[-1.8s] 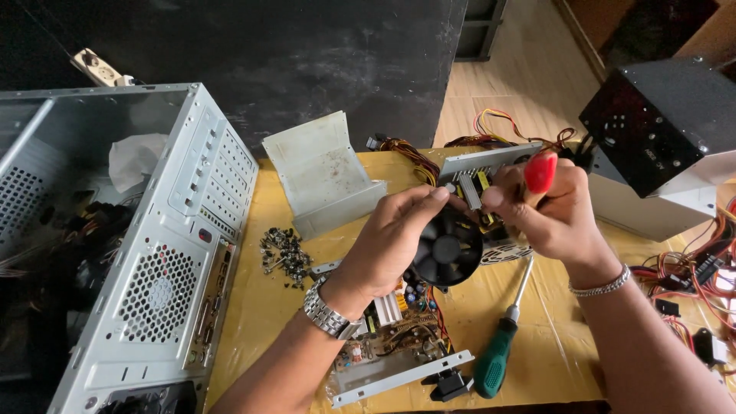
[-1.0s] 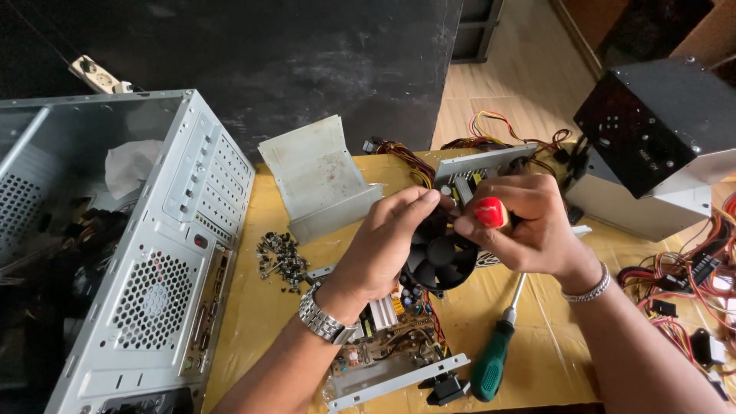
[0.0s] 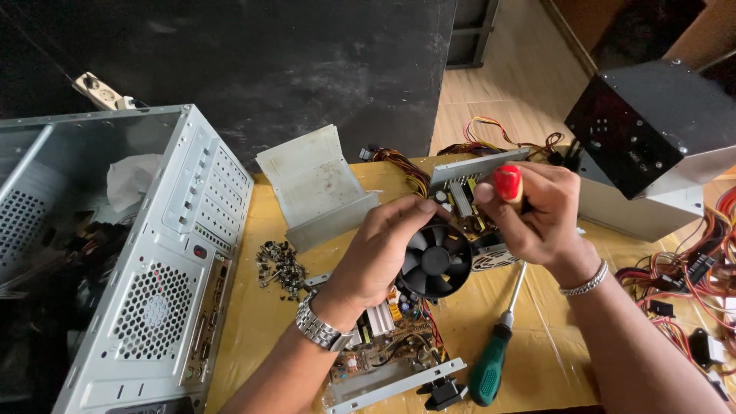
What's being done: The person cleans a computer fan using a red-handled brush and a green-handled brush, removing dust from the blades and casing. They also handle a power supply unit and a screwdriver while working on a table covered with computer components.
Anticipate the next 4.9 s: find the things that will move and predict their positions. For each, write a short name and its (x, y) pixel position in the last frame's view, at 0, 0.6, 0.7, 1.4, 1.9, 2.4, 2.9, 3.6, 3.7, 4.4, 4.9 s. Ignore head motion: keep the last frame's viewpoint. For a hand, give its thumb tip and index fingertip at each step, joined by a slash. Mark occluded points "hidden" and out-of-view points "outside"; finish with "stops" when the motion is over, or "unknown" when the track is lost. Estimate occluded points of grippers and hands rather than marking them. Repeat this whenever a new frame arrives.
red-tipped wooden brush: (512, 198) (493, 209) (490, 211) (487, 213) (524, 193) (530, 243) (536, 272) (516, 288) (521, 302) (482, 239) (485, 219)
black cooling fan: (436, 260) (435, 263) (434, 264) (431, 259) (432, 258) (430, 259) (432, 260) (430, 263) (434, 276) (423, 276) (434, 266)
left hand: (435, 199)/(451, 211) (438, 203)/(454, 218) (435, 205)/(450, 219) (429, 199)/(441, 211) (432, 201)/(453, 221) (431, 202)/(450, 223) (436, 200)/(458, 226) (437, 202)/(455, 221) (443, 212)/(452, 225) (435, 210)/(444, 210) (419, 186)/(463, 210)
right hand: (482, 189)/(494, 207) (481, 199)/(486, 207) (483, 202)/(486, 208) (472, 199)/(477, 205) (477, 199)/(520, 231) (504, 283)/(473, 275) (526, 319)/(488, 310) (515, 329)/(434, 243) (521, 345)/(539, 316) (457, 282)/(475, 260) (453, 256)/(432, 230)

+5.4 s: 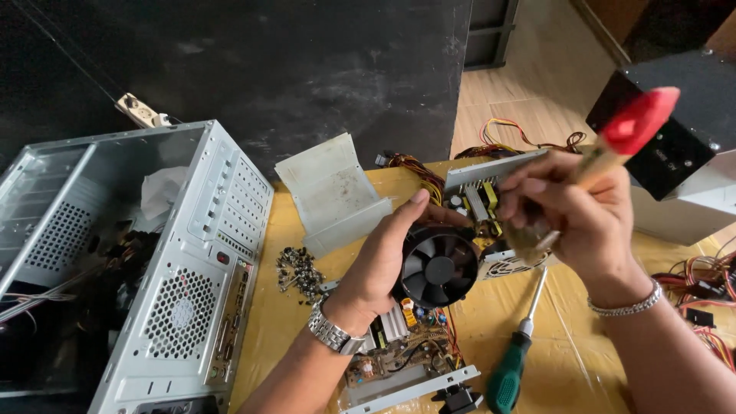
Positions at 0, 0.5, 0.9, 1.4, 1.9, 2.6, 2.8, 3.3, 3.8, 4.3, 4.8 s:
red-tipped wooden brush: (589, 175) (496, 254) (578, 196) (523, 263) (575, 192) (534, 254) (552, 220) (519, 251) (532, 242) (524, 258) (526, 269)
black cooling fan: (439, 268) (435, 262) (437, 268) (437, 265) (438, 264) (428, 256) (435, 261) (428, 249) (428, 269) (429, 256) (430, 263)
left hand: (429, 194)/(468, 225) (408, 189)/(449, 215) (428, 197)/(459, 223) (424, 196)/(463, 223) (425, 193)/(462, 223) (412, 189)/(459, 219) (415, 190)/(456, 213) stops
right hand: (528, 188)/(511, 189) (466, 252)/(465, 265) (521, 206)/(507, 219) (504, 267)/(499, 292) (526, 203)/(508, 212) (481, 296)/(461, 252) (479, 247)/(479, 211) (466, 285)/(459, 248) (470, 252)/(464, 251) (460, 288)/(455, 274) (476, 278)/(452, 280)

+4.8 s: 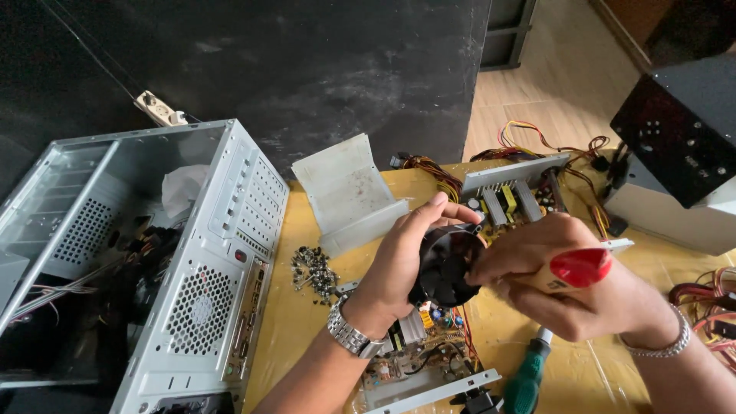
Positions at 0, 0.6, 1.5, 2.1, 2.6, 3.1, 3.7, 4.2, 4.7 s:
red-tipped wooden brush: (550, 277) (573, 268) (553, 281) (556, 297) (579, 254) (560, 284) (565, 267) (635, 263) (575, 304)
right hand: (498, 285)/(472, 286) (517, 264)/(501, 280) (496, 272)/(490, 287) (479, 294)/(471, 287) (497, 231)/(496, 218) (479, 265)/(479, 263) (502, 264)/(498, 276) (575, 220)/(545, 221) (541, 318)/(512, 289)

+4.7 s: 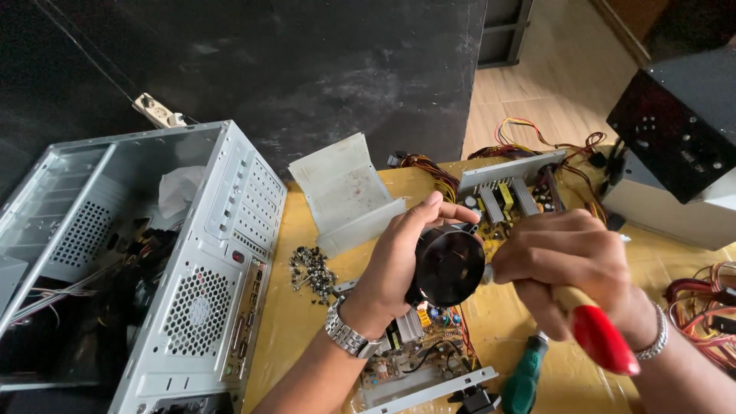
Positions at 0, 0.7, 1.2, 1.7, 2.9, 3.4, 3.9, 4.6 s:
red-tipped wooden brush: (569, 301) (536, 318) (523, 313) (506, 319) (556, 236) (589, 243) (563, 267) (622, 178)
right hand: (535, 315)/(507, 287) (491, 277)/(478, 277) (491, 267)/(480, 272) (480, 288)/(469, 274) (512, 206)/(504, 204) (525, 261)/(518, 272) (508, 276)/(557, 291) (581, 148)/(574, 199)

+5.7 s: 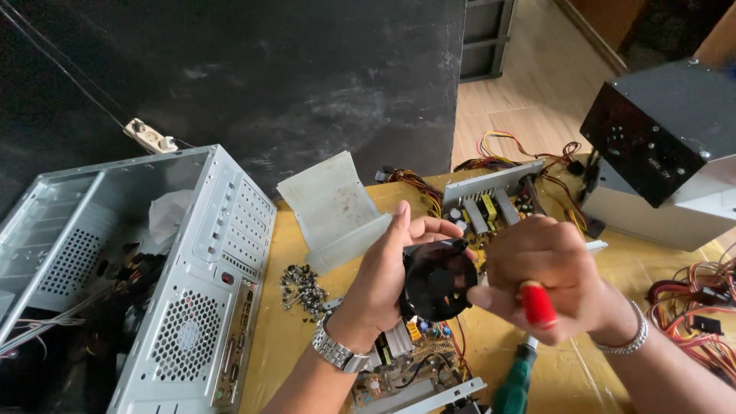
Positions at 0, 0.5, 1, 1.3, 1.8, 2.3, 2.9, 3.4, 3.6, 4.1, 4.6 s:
red-tipped wooden brush: (530, 291) (519, 288) (531, 273) (512, 290) (507, 291) (553, 248) (520, 221) (521, 258) (521, 269) (521, 235) (514, 238)
black cooling fan: (439, 281) (437, 283) (441, 283) (438, 283) (439, 283) (442, 284) (442, 285) (475, 306) (500, 317) (495, 326) (495, 326)
left hand: (402, 200)/(461, 236) (402, 202)/(462, 238) (406, 204)/(463, 238) (405, 205)/(463, 239) (406, 204)/(461, 239) (407, 202)/(464, 236) (413, 210)/(463, 236) (409, 214)/(450, 234) (409, 219)/(442, 233) (400, 218)/(428, 227) (392, 208)/(418, 219)
right hand: (474, 290)/(522, 304) (465, 286)/(484, 293) (473, 264)/(498, 281) (459, 289)/(471, 287) (456, 291)/(456, 286) (502, 230)/(525, 267) (473, 239)/(479, 233) (480, 298)/(521, 279) (510, 310)/(552, 290) (482, 253)/(515, 255) (483, 268)/(504, 247)

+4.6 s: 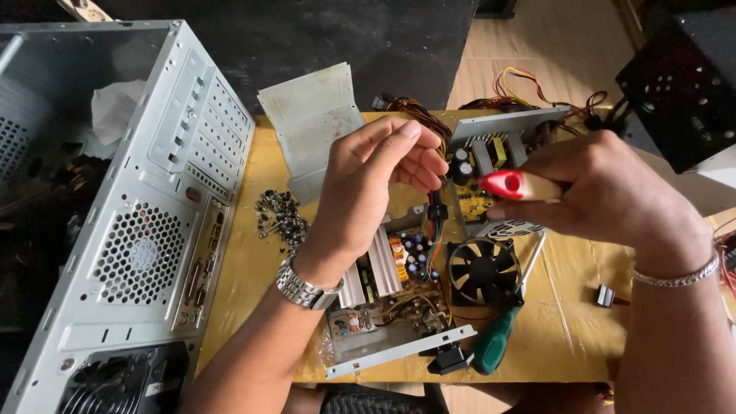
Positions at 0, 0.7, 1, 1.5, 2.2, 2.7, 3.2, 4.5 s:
red-tipped wooden brush: (536, 189) (542, 202) (529, 187) (511, 186) (515, 181) (499, 190) (492, 193) (598, 209)
open power supply with yellow transformers: (500, 167) (507, 174) (504, 169) (500, 166) (506, 165) (501, 170) (492, 172) (517, 171)
left hand: (413, 131)/(440, 150) (446, 159)/(431, 191) (437, 146)/(433, 184) (436, 145)/(425, 174) (448, 179)/(416, 197) (444, 192)/(417, 204) (440, 165)/(399, 204) (435, 158)/(392, 198)
right hand: (495, 218)/(521, 197) (512, 248)/(538, 223) (496, 210)/(574, 201) (489, 201)/(541, 199) (506, 173)/(525, 177) (522, 188)/(506, 177) (513, 198)/(504, 181) (619, 242)/(534, 159)

